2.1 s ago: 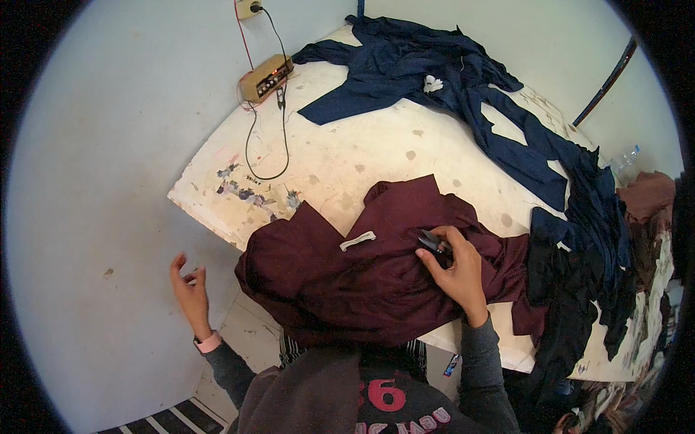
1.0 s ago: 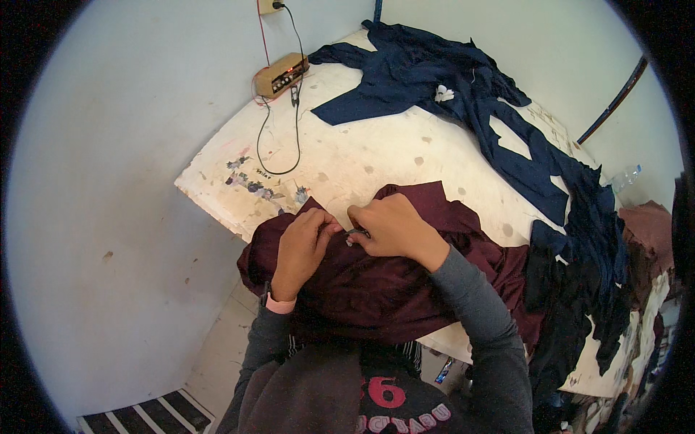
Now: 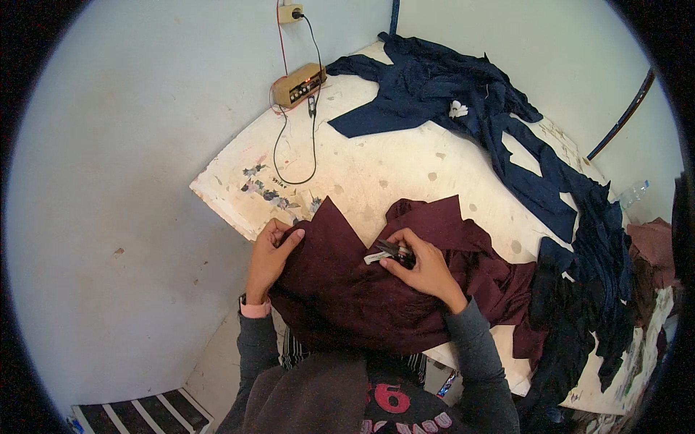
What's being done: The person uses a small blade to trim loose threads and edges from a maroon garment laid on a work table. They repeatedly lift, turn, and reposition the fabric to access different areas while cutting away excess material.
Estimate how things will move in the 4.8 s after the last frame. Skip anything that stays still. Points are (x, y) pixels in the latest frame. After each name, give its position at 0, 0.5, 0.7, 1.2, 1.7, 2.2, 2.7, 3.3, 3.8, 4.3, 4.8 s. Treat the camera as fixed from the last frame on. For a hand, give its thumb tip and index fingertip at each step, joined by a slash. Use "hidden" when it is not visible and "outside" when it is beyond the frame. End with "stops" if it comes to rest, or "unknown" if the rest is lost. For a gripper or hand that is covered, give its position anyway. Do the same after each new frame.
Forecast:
maroon garment with white flowers: (386, 288) (429, 257) (429, 257) (429, 258) (395, 292) (365, 277) (432, 87) (389, 205) (383, 215) stops
black thread snips: (396, 252) (393, 275) (390, 273) (389, 274) (407, 255) (458, 270) (448, 300) (435, 331) (413, 357) (426, 316) (451, 320)
left hand: (300, 232)/(295, 233) (337, 258)/(332, 256) (342, 262)/(334, 263) (344, 269)/(334, 268) (351, 287)/(340, 280) (243, 133)/(236, 128) outside (258, 264)/(256, 251) (392, 318)/(396, 299) (389, 324)/(388, 298) (391, 325)/(393, 300)
right hand: (382, 261)/(393, 242) (383, 280)/(389, 260) (382, 280)/(387, 262) (379, 280)/(384, 264) (393, 248)/(403, 230) (444, 290)/(424, 260) unknown

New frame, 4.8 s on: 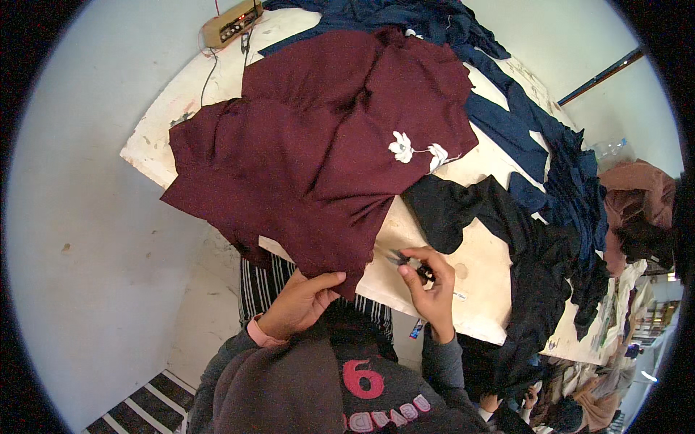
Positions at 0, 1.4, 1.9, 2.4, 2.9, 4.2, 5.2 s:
black thread snips: (410, 264) (403, 272) (407, 278) (396, 267) (395, 275) (408, 269) (384, 221)
left hand: (339, 273)/(341, 243) (336, 276)/(344, 239) (337, 279)/(347, 244) (336, 279)/(346, 246) (336, 281)/(342, 247) (346, 247)/(354, 225) (307, 213)/(334, 207)
right hand: (395, 268)/(401, 254) (382, 278)/(396, 265) (378, 269)/(387, 259) (379, 271)/(386, 253) (372, 256)/(376, 247) (374, 254)/(377, 255) (362, 228)/(376, 210)

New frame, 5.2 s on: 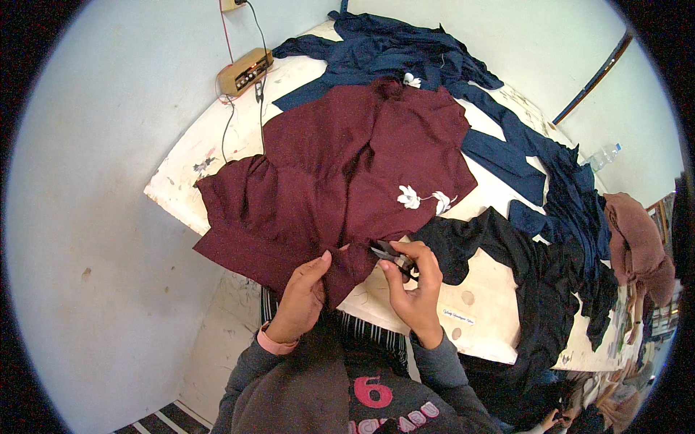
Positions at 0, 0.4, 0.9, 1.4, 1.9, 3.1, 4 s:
maroon garment with white flowers: (337, 190) (334, 190) (333, 203) (331, 215) (323, 230) (324, 216) (324, 214)
black thread snips: (394, 258) (374, 305) (409, 325) (390, 341) hidden (361, 334) (340, 281)
left hand: (326, 254)/(350, 248) (316, 251)/(346, 240) (357, 320)/(367, 295) (324, 352)/(333, 344) (348, 337)/(345, 323) (323, 281)/(307, 260) (308, 274)/(304, 266)
right hand: (375, 265)/(387, 249) (367, 309)/(357, 294) (381, 315)/(381, 298) (393, 345)/(377, 327) (377, 328)/(365, 321) (370, 328)/(361, 320) (335, 285)/(344, 277)

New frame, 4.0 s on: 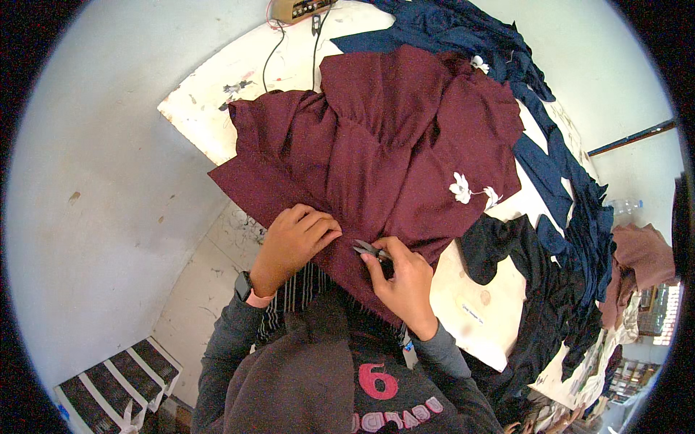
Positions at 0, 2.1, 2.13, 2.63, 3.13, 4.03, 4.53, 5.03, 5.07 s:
maroon garment with white flowers: (371, 174) (390, 184) (389, 184) (391, 179) (385, 184) stops
black thread snips: (372, 252) (366, 251) (366, 251) (363, 248) (366, 258) (407, 288) stops
left hand: (335, 236)/(333, 226) (340, 234)/(335, 230) (340, 235)/(335, 231) (339, 233)/(337, 229) (268, 221)/(276, 229) (194, 229)/(200, 220) (226, 244)/(237, 231) (222, 260)/(221, 252) (218, 263)/(216, 254)
right hand: (366, 255)/(378, 248) (361, 253)/(374, 250) (360, 253)/(374, 250) (358, 251)/(371, 249) (358, 258)/(371, 254) (396, 291)/(404, 279) stops

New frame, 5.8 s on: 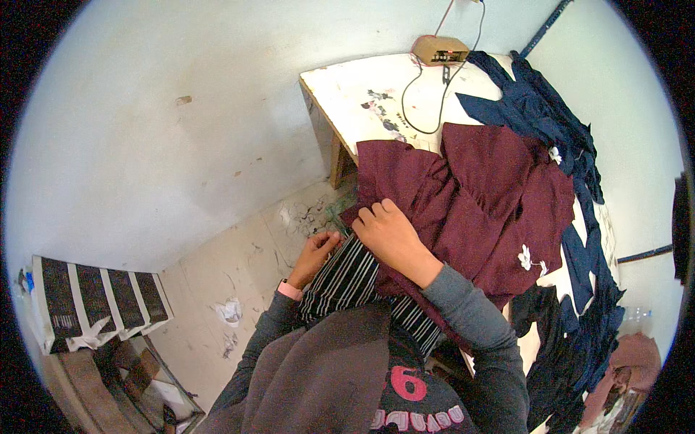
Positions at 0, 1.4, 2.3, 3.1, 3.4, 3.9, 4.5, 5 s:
maroon garment with white flowers: (465, 222) (478, 222) stops
black thread snips: hidden (406, 241) (403, 235) (401, 241) (424, 245) (434, 245) (418, 248) (413, 244)
left hand: (338, 235)/(342, 243) (357, 238)/(354, 210) (375, 256)/(371, 224) (375, 264)/(372, 231) (381, 272)/(383, 233) (377, 272)/(381, 240) (374, 273)/(378, 243) (372, 270)/(379, 239)
right hand: (363, 232)/(363, 228) (399, 247)/(409, 234) (402, 243)/(411, 229) (399, 249)/(409, 232) (411, 248)/(417, 232) (420, 249)/(428, 235) (412, 254)/(423, 239) (409, 251)/(420, 236)

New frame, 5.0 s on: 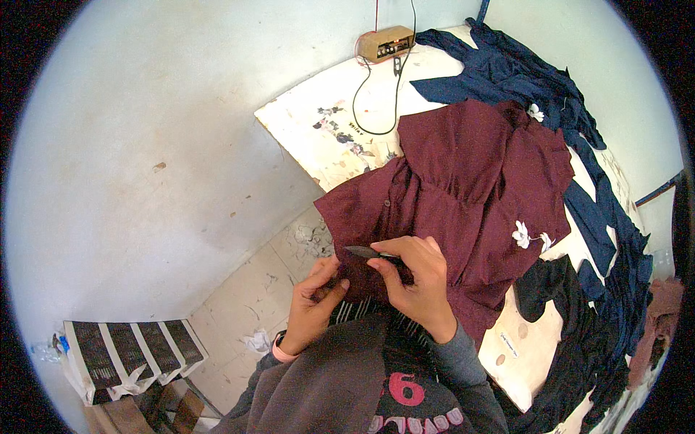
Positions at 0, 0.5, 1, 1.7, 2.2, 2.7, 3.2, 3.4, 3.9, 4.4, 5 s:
black thread snips: (371, 255) (422, 235) (349, 265) (350, 253) (430, 250) (435, 259) (449, 312) (499, 290) (499, 263) (490, 265) (488, 262)
left hand: (347, 286)/(346, 255) (348, 291)/(352, 262) (341, 286)/(347, 261) (331, 274)/(325, 243) (290, 244)/(283, 227) (324, 248)/(333, 240) (328, 251)/(322, 228) (344, 230)/(339, 221) (367, 225)/(360, 209) (299, 203)/(299, 196) (391, 254)/(391, 243)
right hand: (370, 263)/(375, 246) (386, 225)/(390, 222) (357, 257)/(355, 239) (347, 257)/(351, 242) (419, 250)/(427, 242) (408, 267)/(429, 250) (438, 302)/(439, 288) (476, 278)/(479, 277) (483, 257)/(482, 261) (477, 256)/(478, 263) (476, 254)/(475, 261)

